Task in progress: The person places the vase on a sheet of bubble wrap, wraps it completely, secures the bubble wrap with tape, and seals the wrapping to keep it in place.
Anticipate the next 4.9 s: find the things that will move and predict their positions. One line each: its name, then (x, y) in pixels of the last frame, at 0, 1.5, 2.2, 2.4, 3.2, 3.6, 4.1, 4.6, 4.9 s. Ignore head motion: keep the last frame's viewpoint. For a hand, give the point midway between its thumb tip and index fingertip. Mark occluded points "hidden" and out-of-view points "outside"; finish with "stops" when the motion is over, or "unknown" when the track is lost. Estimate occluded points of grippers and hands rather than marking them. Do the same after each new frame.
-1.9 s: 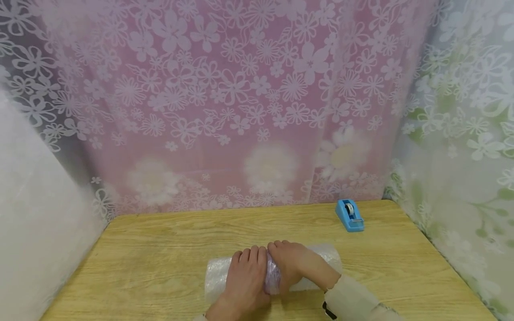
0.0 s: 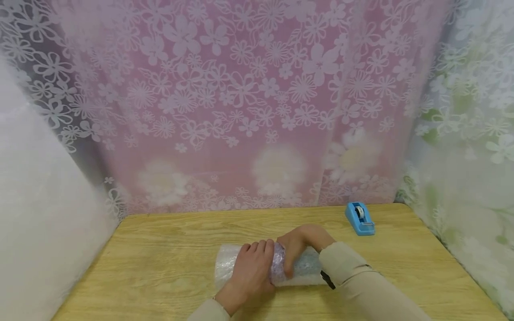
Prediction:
left hand: (276, 263) (277, 262) (283, 277) (283, 277) (282, 267) (279, 267) (281, 264) stops
right hand: (288, 267) (286, 258) (289, 276) (291, 277) (290, 272) (288, 270) (287, 266) (287, 251) (292, 259)

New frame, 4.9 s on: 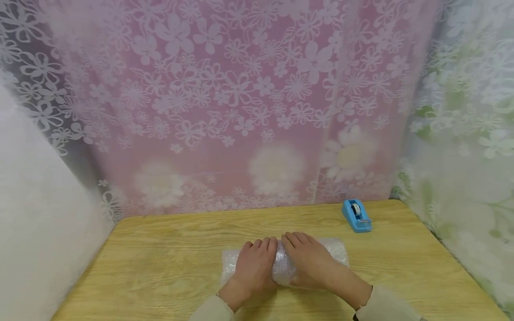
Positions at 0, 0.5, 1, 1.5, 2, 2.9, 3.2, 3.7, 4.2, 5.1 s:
vase rolled in bubble wrap: (284, 263) (284, 262) (287, 281) (285, 274) (282, 269) (279, 265) (280, 265) (284, 263) (285, 256) (289, 256)
left hand: (280, 261) (282, 261) (285, 283) (286, 272) (284, 270) (277, 268) (278, 267) (280, 266) (283, 258) (283, 262)
right hand: (290, 258) (290, 260) (294, 281) (293, 274) (292, 270) (288, 266) (283, 259) (286, 260) (287, 253) unknown

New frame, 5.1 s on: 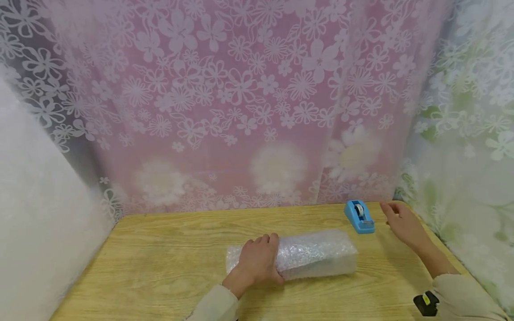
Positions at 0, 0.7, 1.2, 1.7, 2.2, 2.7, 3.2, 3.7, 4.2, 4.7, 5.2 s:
strip of clear tape: hidden hidden (366, 222) (366, 224) (367, 231) (368, 234) (343, 246) (296, 265) (287, 262) (285, 263) (289, 267)

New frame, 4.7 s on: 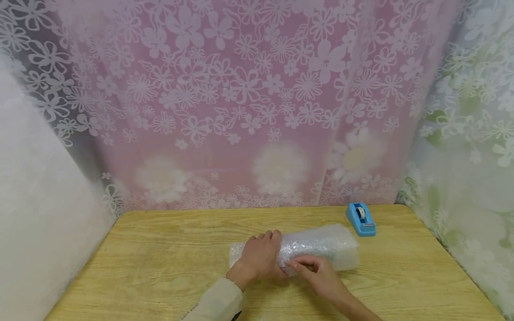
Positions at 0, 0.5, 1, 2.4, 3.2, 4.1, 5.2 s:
vase rolled in bubble wrap: (293, 253) (293, 253) (293, 251) (294, 250) (293, 253) (298, 257) (279, 254)
strip of clear tape: (286, 264) (290, 268) (289, 268) (290, 272) (298, 279) hidden hidden
left hand: (288, 261) (290, 260) (290, 261) (290, 259) (296, 250) (302, 248) (286, 234)
right hand: (294, 262) (298, 266) (296, 267) (305, 280) (306, 284) (308, 277) (300, 250)

